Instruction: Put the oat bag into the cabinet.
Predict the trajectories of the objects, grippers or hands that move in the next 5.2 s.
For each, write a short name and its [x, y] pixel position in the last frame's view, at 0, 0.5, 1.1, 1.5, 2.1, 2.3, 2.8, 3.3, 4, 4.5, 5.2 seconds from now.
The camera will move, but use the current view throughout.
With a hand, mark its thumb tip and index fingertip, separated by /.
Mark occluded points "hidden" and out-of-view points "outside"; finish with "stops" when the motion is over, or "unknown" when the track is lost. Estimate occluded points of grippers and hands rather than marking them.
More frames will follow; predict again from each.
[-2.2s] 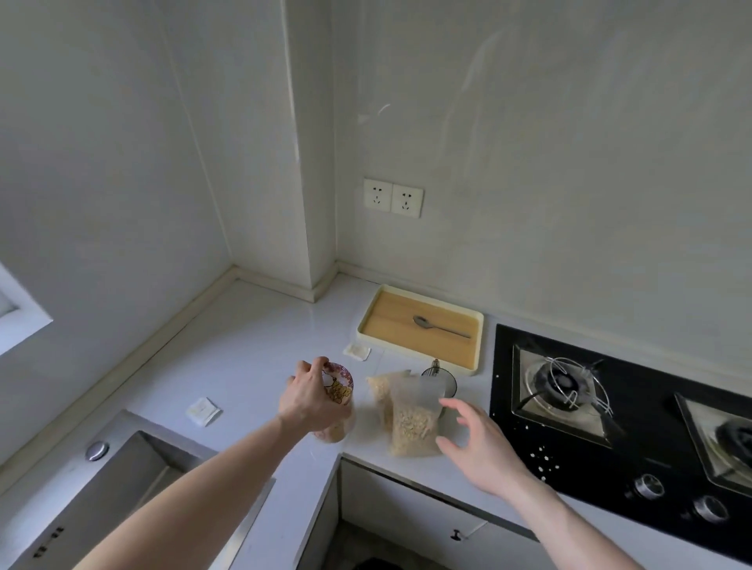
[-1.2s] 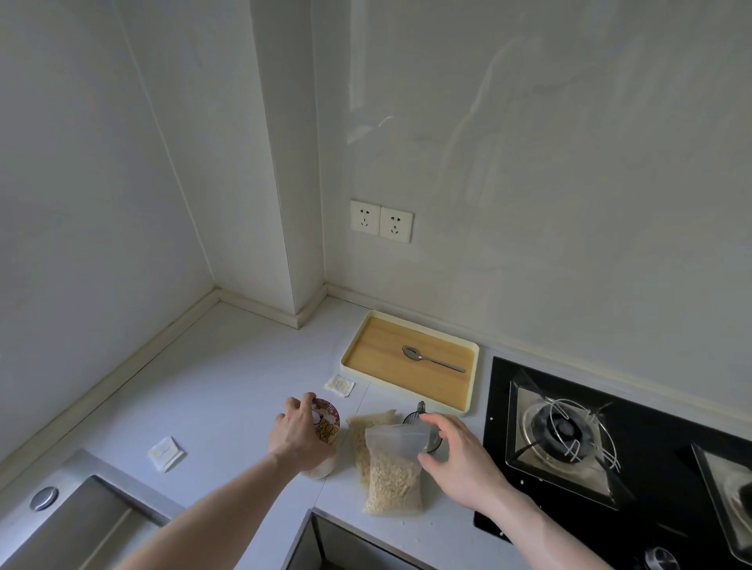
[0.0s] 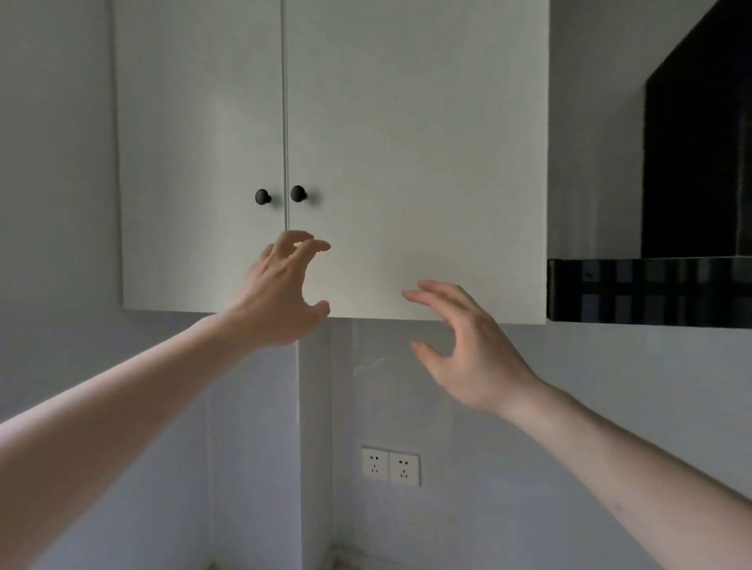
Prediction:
white cabinet door with black knob: [417, 159] [417, 159] [414, 107] [390, 85] [428, 104] [467, 112] [633, 96] [647, 160] stops
left hand: [325, 302]/[327, 245] [304, 242]/[302, 187] [292, 217]/[301, 186] [261, 197]/[270, 155] [259, 65]/outside [278, 130]/[315, 13] [283, 315]/[309, 271] [247, 355]/[270, 312] outside outside outside
right hand: [416, 343]/[407, 294] [443, 285]/[429, 235] [426, 309]/[432, 239] [349, 342]/[368, 245] [354, 342]/[369, 253] [411, 347]/[448, 258] [655, 372]/[697, 325] [426, 432]/[483, 357] outside outside outside

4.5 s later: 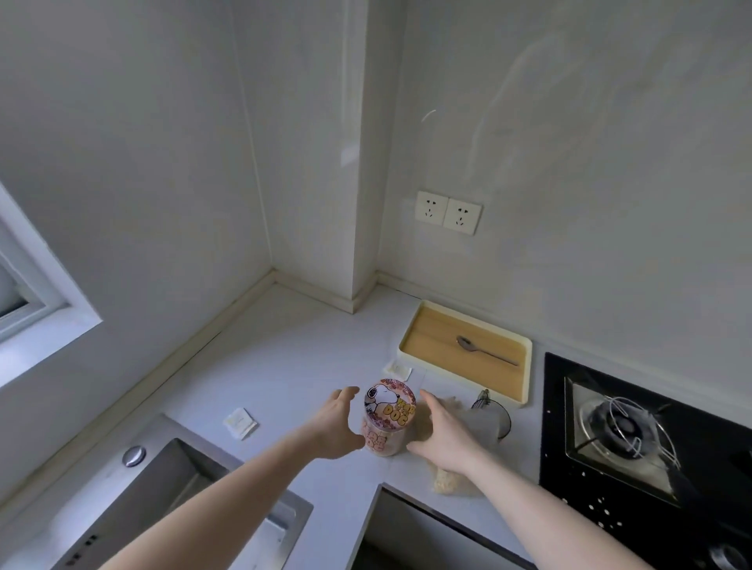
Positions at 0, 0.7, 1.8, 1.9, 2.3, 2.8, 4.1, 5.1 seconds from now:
glass oat jar with patterned lid: [388, 417] [388, 414] outside outside hidden outside outside outside
left hand: [362, 440]/[354, 387] [381, 442]/[374, 396] outside outside unknown
right hand: [406, 445]/[421, 387] [379, 446]/[396, 404] outside outside unknown

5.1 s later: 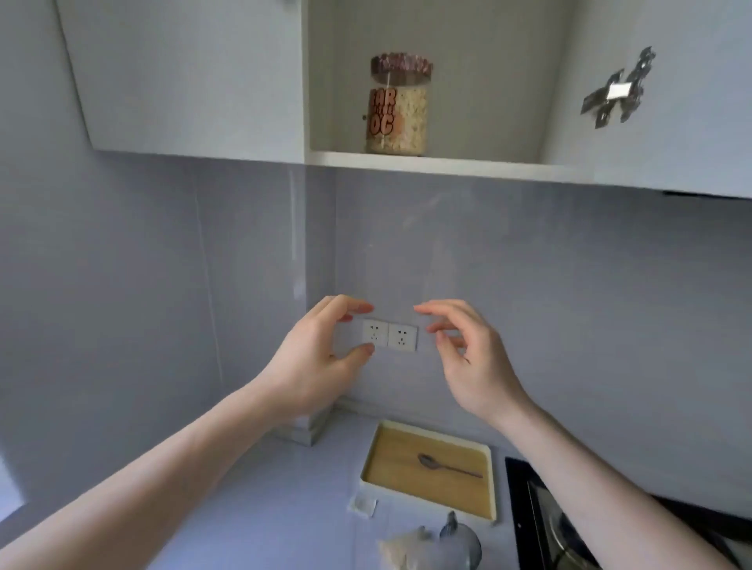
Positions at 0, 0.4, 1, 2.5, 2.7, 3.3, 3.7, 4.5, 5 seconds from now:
clear zip bag of oats: [430, 557] [430, 557] outside [360, 471] [398, 390] [416, 144] [426, 60] [479, 93] [471, 108]
left hand: [368, 344]/[372, 311] [367, 541]/[371, 514] outside [368, 338]/[366, 345] [350, 290]/[365, 297] [421, 29]/[418, 59] outside [441, 130]/[442, 90] [441, 130]/[442, 100]
right hand: [444, 333]/[418, 312] [458, 543]/[444, 511] [455, 565]/[448, 541] [432, 366]/[437, 379] [425, 285]/[429, 296] [484, 50]/[470, 85] [448, 63]/[437, 97] [503, 97]/[501, 113] [489, 109]/[488, 118]

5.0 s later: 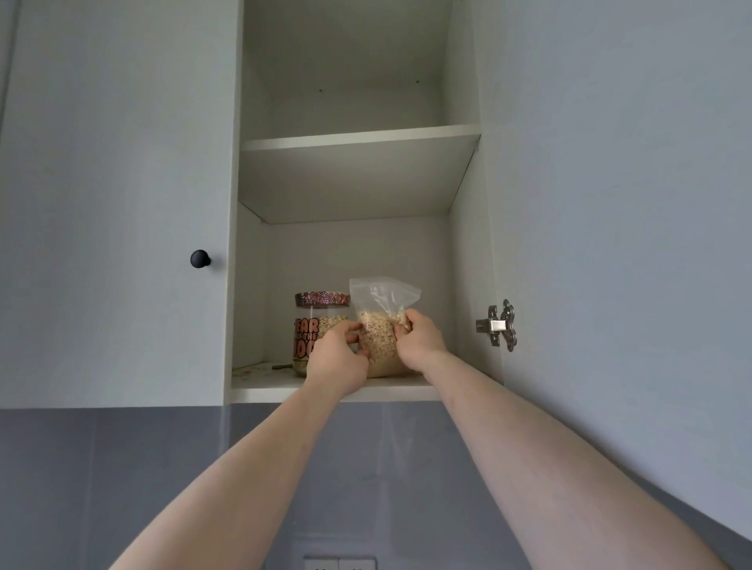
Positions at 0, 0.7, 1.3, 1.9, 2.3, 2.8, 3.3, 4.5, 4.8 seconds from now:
clear zip bag of oats: [383, 331] [377, 356] [374, 363] stops
left hand: [361, 348]/[359, 320] [346, 360]/[358, 342] [334, 369]/[359, 351] outside outside outside outside outside [318, 527]/[313, 553]
right hand: [400, 325]/[401, 332] [398, 351]/[390, 339] [408, 371]/[391, 346] outside outside outside outside outside [383, 538]/[366, 546]

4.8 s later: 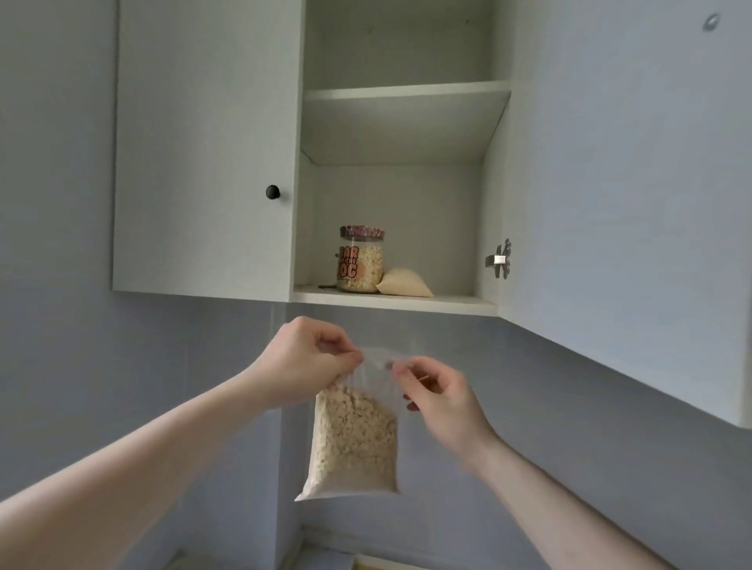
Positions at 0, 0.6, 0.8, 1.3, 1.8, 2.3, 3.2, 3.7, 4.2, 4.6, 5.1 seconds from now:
white cabinet door with black knob: [631, 188] [631, 188] [631, 188] [631, 188] [631, 188] [631, 188] [631, 188] [631, 188] [631, 188] [631, 188] [747, 52]
clear zip bag of oats: [355, 429] [382, 308] [381, 274] [412, 244] [431, 255] [423, 263] [416, 266] [428, 272] stops
left hand: [359, 355]/[356, 366] [381, 240]/[377, 248] [380, 207]/[377, 215] [383, 252]/[386, 240] [408, 281]/[410, 268] [396, 276]/[410, 270] [388, 285]/[401, 292] [392, 303]/[394, 291] [352, 380]/[373, 325] [693, 356]/[627, 238] outside/[715, 212]
right hand: [396, 363]/[386, 370] [398, 271]/[389, 277] [377, 289]/[384, 277] [419, 248]/[432, 247] [444, 257]/[451, 258] [449, 269]/[439, 263] [435, 266]/[428, 260] [419, 292]/[430, 278] [422, 384]/[415, 337] [545, 443]/[528, 391] [692, 437]/[709, 352]

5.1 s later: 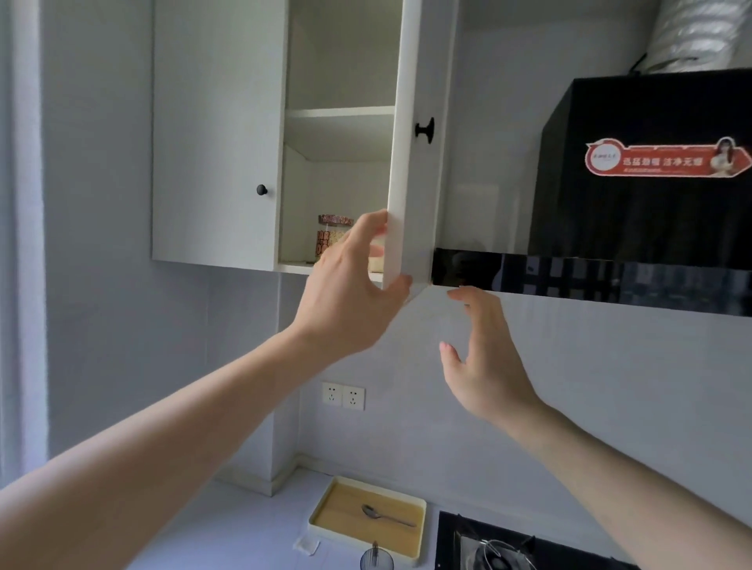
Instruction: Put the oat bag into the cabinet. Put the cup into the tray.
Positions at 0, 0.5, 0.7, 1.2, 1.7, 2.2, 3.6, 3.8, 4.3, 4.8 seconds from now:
white cabinet door with black knob: [421, 147] [350, 144] [345, 146] [350, 159] [353, 153] [354, 158] hidden hidden hidden hidden
left hand: [408, 275]/[395, 222] [255, 262]/[255, 260] [243, 257]/[247, 254] [248, 261]/[245, 245] [282, 292]/[278, 249] [292, 300]/[295, 261] outside outside unknown
right hand: [441, 340]/[449, 295] [395, 313]/[401, 262] [378, 299]/[384, 250] [375, 296]/[377, 253] [368, 303]/[372, 256] [370, 311]/[371, 263] outside outside outside unknown

